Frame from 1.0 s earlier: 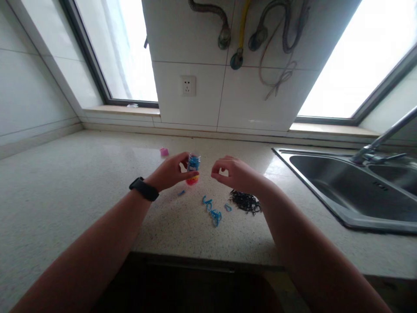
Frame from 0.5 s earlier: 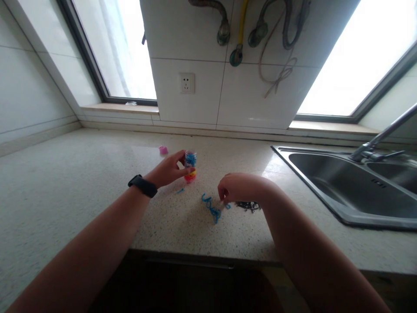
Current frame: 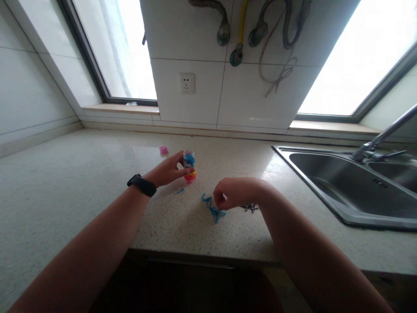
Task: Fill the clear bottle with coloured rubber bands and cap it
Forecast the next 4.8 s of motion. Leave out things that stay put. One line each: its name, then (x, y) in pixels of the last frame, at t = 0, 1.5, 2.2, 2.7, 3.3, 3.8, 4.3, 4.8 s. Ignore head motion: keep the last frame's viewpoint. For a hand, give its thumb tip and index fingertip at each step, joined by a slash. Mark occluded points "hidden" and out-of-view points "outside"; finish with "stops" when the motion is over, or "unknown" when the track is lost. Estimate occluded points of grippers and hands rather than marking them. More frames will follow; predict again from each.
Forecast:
clear plastic bottle: (190, 168) (190, 167) (190, 167) (190, 167) (203, 173) stops
bunch of blue rubber bands: (214, 209) (206, 211) (203, 208) (203, 203) (210, 151) (206, 158) (203, 161) (204, 163)
single blue rubber band: (180, 190) (185, 194) (187, 145) hidden hidden hidden hidden hidden
left hand: (194, 170)/(192, 162) (183, 197)/(184, 197) (185, 148)/(184, 145) (187, 150)/(189, 146) (205, 175)/(206, 162) (207, 176)/(207, 168) (207, 177)/(206, 156) (202, 180)/(203, 160)
right hand: (223, 208)/(220, 209) (208, 219)/(203, 215) (207, 211)/(203, 210) (209, 204)/(205, 202) (210, 154)/(208, 152) (206, 157)/(204, 157) (212, 153)/(209, 152) (205, 176)/(202, 164)

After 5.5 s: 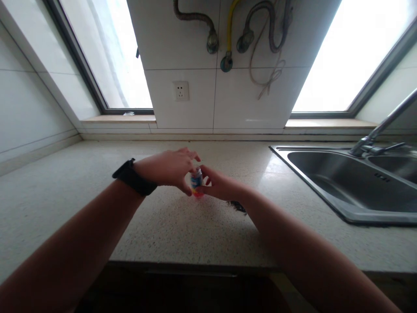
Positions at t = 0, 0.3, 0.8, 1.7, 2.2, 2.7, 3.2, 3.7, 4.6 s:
clear plastic bottle: (197, 183) (198, 182) (200, 183) (199, 182) (209, 174) (211, 173) (211, 172) (211, 172) (211, 169)
left hand: (192, 196)/(196, 182) (197, 190)/(198, 182) (195, 183)/(199, 177) (199, 183)/(199, 177) (209, 176)/(207, 170) (209, 170)/(210, 169) (210, 168)/(209, 164) (212, 170)/(213, 150) (213, 185)/(211, 175)
right hand: (197, 191)/(195, 178) (197, 189)/(192, 169) (199, 190)/(197, 177) (200, 194)/(197, 181) (208, 183)/(206, 173) (211, 182)/(208, 172) (211, 182)/(208, 172) (211, 182)/(208, 171) (238, 181)/(239, 181)

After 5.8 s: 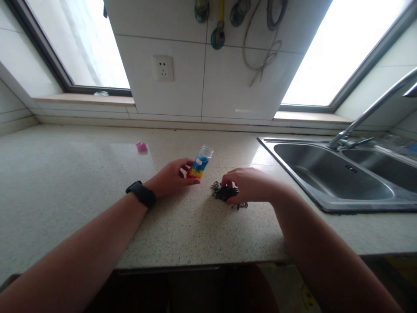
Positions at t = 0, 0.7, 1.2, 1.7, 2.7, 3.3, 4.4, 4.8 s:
clear plastic bottle: (200, 164) (201, 165) (203, 169) (208, 174) stops
bunch of black rubber bands: (227, 191) (227, 177) (231, 171) (226, 150) (219, 153) (218, 158) (212, 160) (212, 163)
left hand: (200, 182)/(199, 167) (200, 183)/(199, 168) (201, 186)/(200, 170) (206, 191)/(206, 174) (208, 190)/(208, 173) stops
right hand: (230, 202)/(225, 190) (228, 182)/(224, 179) (229, 174)/(228, 172) (229, 150)/(228, 149) (222, 153)/(218, 152) (222, 154)/(216, 151) (222, 162)/(221, 158) (223, 170)/(220, 159)

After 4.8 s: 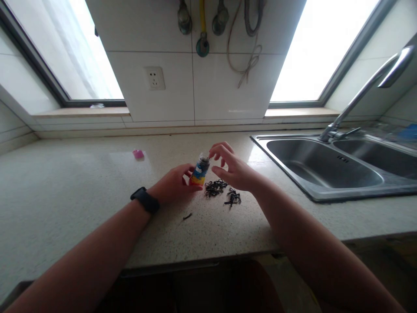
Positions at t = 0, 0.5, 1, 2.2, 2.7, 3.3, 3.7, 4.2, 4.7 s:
clear plastic bottle: (200, 171) (201, 166) (225, 148) (231, 149) (230, 151) (226, 157) (222, 162) stops
bunch of black rubber bands: (204, 163) (203, 159) (230, 143) (233, 142) (231, 144) (226, 150) (221, 155) hidden hidden
bunch of black rubber bands: (212, 189) (212, 189) (212, 189) (211, 187) (212, 183) (210, 140) (223, 127) (227, 135) (225, 139)
left hand: (202, 188)/(199, 174) (204, 185)/(201, 171) (195, 211)/(189, 200) (217, 198)/(215, 187) (214, 189)/(215, 188) (214, 145)/(213, 141) (230, 130)/(227, 128) (231, 140)/(229, 138) (226, 140)/(228, 139)
right hand: (213, 169)/(210, 160) (210, 168)/(208, 152) (222, 154)/(223, 148) (229, 153)/(230, 149) (228, 155)/(229, 151) (224, 162)/(224, 155) (220, 168)/(221, 162) (221, 165)/(222, 159) (221, 165)/(222, 159)

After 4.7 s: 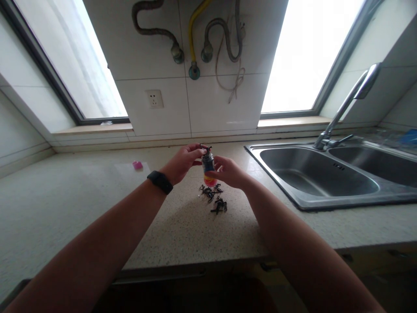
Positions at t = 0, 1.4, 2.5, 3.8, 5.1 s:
clear plastic bottle: (209, 170) (210, 171) (213, 171) (193, 166) (194, 167)
bunch of black rubber bands: (207, 150) (210, 160) (212, 163) hidden hidden
left hand: (207, 151)/(210, 150) (206, 163)/(211, 159) (202, 164)/(210, 165) (197, 177)/(196, 171) (198, 178)/(197, 172)
right hand: (207, 174)/(209, 168) (206, 174)/(209, 168) (209, 174)/(212, 168) (233, 176)/(231, 175) (220, 210)/(217, 194)

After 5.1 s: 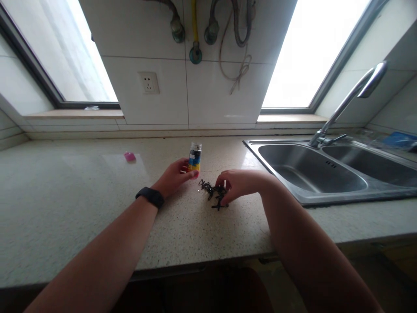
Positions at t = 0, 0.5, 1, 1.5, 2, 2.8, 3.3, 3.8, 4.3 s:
clear plastic bottle: (194, 161) (196, 161) (197, 162) (204, 167) (205, 170) (204, 167) (204, 166) (203, 166) (204, 170)
bunch of black rubber bands: (221, 198) (219, 197) (221, 185) (219, 150) (213, 152) (210, 153) (210, 155) (208, 157) (209, 161)
left hand: (199, 173)/(197, 166) (199, 173)/(197, 166) (200, 175)/(198, 168) (204, 182)/(203, 170) stops
right hand: (222, 206)/(218, 190) (225, 205)/(219, 196) (224, 190)/(222, 189) (218, 151)/(218, 150) (213, 153)/(213, 152) (213, 151)/(209, 149) (218, 149)/(207, 147) (218, 150)/(209, 153) (215, 155)/(210, 163)

